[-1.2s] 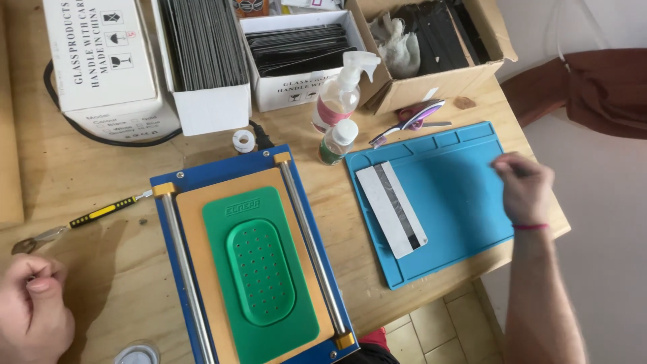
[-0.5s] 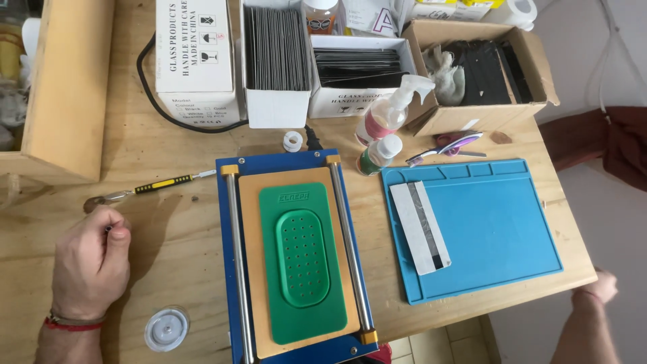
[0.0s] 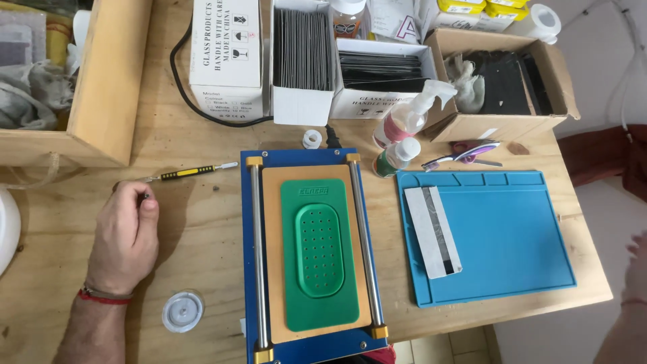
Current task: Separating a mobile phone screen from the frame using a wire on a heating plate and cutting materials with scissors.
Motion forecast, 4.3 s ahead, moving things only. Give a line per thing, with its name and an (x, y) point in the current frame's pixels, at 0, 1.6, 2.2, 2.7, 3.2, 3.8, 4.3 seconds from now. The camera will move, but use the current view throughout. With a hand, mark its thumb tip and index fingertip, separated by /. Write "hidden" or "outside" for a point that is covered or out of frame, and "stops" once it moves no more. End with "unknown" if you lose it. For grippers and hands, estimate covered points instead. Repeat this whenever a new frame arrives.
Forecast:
pink-handled scissors: hidden hidden hidden (440, 307) (356, 288) (360, 233) (433, 231)
small clear wire spool: (183, 311) (183, 311) (185, 320) (185, 359) (276, 309) (300, 319) (249, 338)
short metal rod: (145, 196) (171, 226) (164, 232) stops
left hand: (148, 198)/(150, 199) (170, 231)/(172, 207) (202, 311)/(174, 316) (206, 356)/outside (289, 327)/outside (337, 351)/outside outside/(194, 329)

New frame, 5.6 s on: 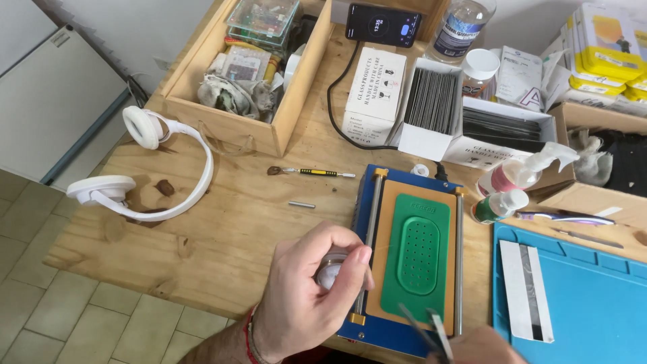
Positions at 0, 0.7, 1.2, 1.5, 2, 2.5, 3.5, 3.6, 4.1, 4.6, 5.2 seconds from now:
pink-handled scissors: (435, 339) (333, 223) (329, 265) (319, 258) (327, 258) (329, 267) (334, 164) (331, 166) (319, 167) stops
small clear wire spool: (334, 271) (236, 238) (247, 245) (253, 254) (245, 256) (242, 253) (249, 250) (260, 250) (267, 250) (267, 246) (330, 213)
yellow and black pry tool: (317, 172) (317, 172) (317, 172) (317, 172) (317, 172) (317, 172) (317, 172) (317, 172) (296, 162) (319, 179) (319, 179)
left hand: (364, 251)/(356, 267) (253, 212)/(258, 227) (261, 220)/(267, 235) (271, 230)/(273, 246) (260, 229)/(268, 244) (260, 228)/(264, 242) (253, 231)/(260, 241) (262, 233)/(269, 241) (264, 234)/(271, 242) (255, 226)/(275, 237) (327, 189)/(343, 200)
right hand: (434, 354)/outside (323, 241)/(321, 255) (309, 280)/(338, 301) (300, 271)/(341, 291) (306, 274)/(333, 296) (311, 286)/(353, 298) (353, 162)/(348, 157) (356, 154)/(353, 162) (304, 199)/(316, 193) (265, 231)/(250, 218) (347, 185)/(347, 195)

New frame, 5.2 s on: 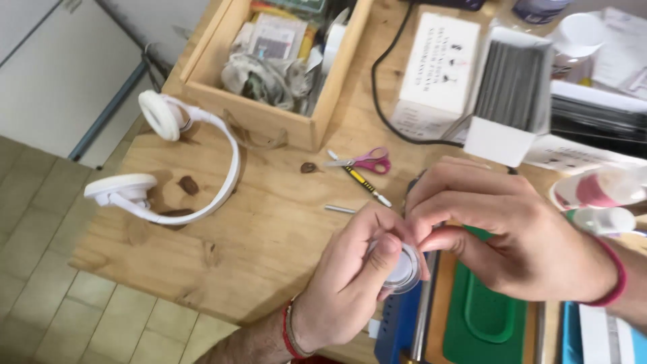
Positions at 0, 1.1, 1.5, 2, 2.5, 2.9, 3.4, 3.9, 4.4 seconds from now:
small clear wire spool: (395, 266) (553, 269) (605, 264) (601, 255) (608, 280) (569, 267) (568, 257) (555, 254) (557, 257)
left hand: (394, 238)/(408, 244) (612, 295)/(556, 199) outside/(577, 238) (646, 252)/(584, 228) outside outside outside outside/(633, 264) outside/(633, 273)
right hand: (421, 231)/(419, 244) outside/(636, 254) outside outside outside outside outside outside outside

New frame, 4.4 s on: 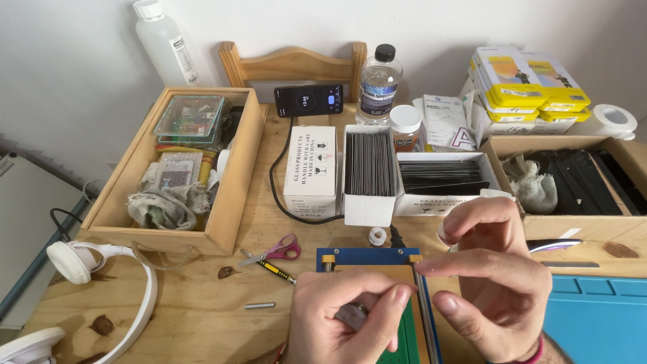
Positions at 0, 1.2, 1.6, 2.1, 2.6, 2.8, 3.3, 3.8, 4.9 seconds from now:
small clear wire spool: (352, 314) (339, 306) (342, 309) (345, 311) (349, 313) (350, 314) (343, 309) stops
left hand: (406, 287)/(410, 311) (387, 275)/(400, 290) (391, 278)/(405, 291) (397, 281)/(410, 295) (400, 283)/(420, 284) (401, 284)/(421, 281) (393, 278)/(409, 277) stops
right hand: (442, 299)/(424, 267) (431, 297)/(431, 268) (433, 297)/(435, 259) (429, 304)/(426, 262) (416, 299)/(413, 270) (416, 300)/(410, 271) (430, 289)/(435, 268) (424, 292)/(428, 256) (427, 298)/(431, 261)

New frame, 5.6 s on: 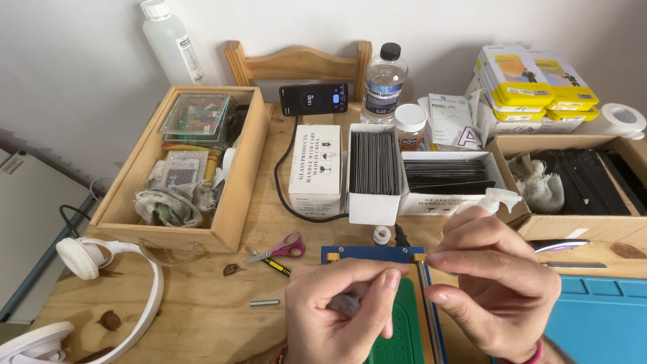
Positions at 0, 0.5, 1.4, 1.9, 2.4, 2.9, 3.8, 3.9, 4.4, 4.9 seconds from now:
small clear wire spool: (346, 304) (346, 302) hidden hidden hidden (356, 287) (367, 296) (365, 296) (366, 294) (358, 296)
left hand: (394, 274)/(409, 275) (398, 274)/(412, 279) (435, 288)/(416, 252) (436, 289)/(440, 270) (434, 295)/(429, 288) (418, 283)/(409, 295) (416, 277)/(417, 303) (414, 274)/(415, 302) (414, 272)/(426, 279) (414, 275)/(412, 268)
right hand: (431, 296)/(434, 258) (432, 286)/(435, 253) (446, 277)/(490, 255) (445, 291)/(500, 261) (443, 294)/(484, 260) (447, 288)/(448, 273) (431, 285)/(426, 278) (428, 284)/(425, 277) (430, 273)/(429, 266) (427, 275)/(422, 266)

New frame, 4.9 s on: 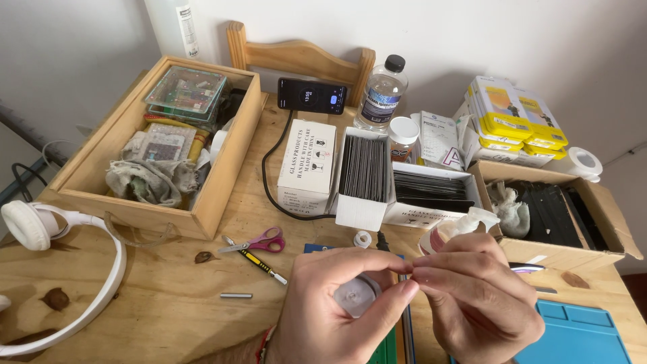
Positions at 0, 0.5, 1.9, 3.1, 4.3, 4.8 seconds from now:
left hand: (415, 280)/(412, 274) (405, 267)/(404, 274) (411, 284)/(411, 257) (414, 271)/(414, 251) unknown
right hand: (422, 282)/(417, 273) (432, 279)/(433, 268) (422, 271)/(413, 272) (425, 261)/(410, 260) unknown

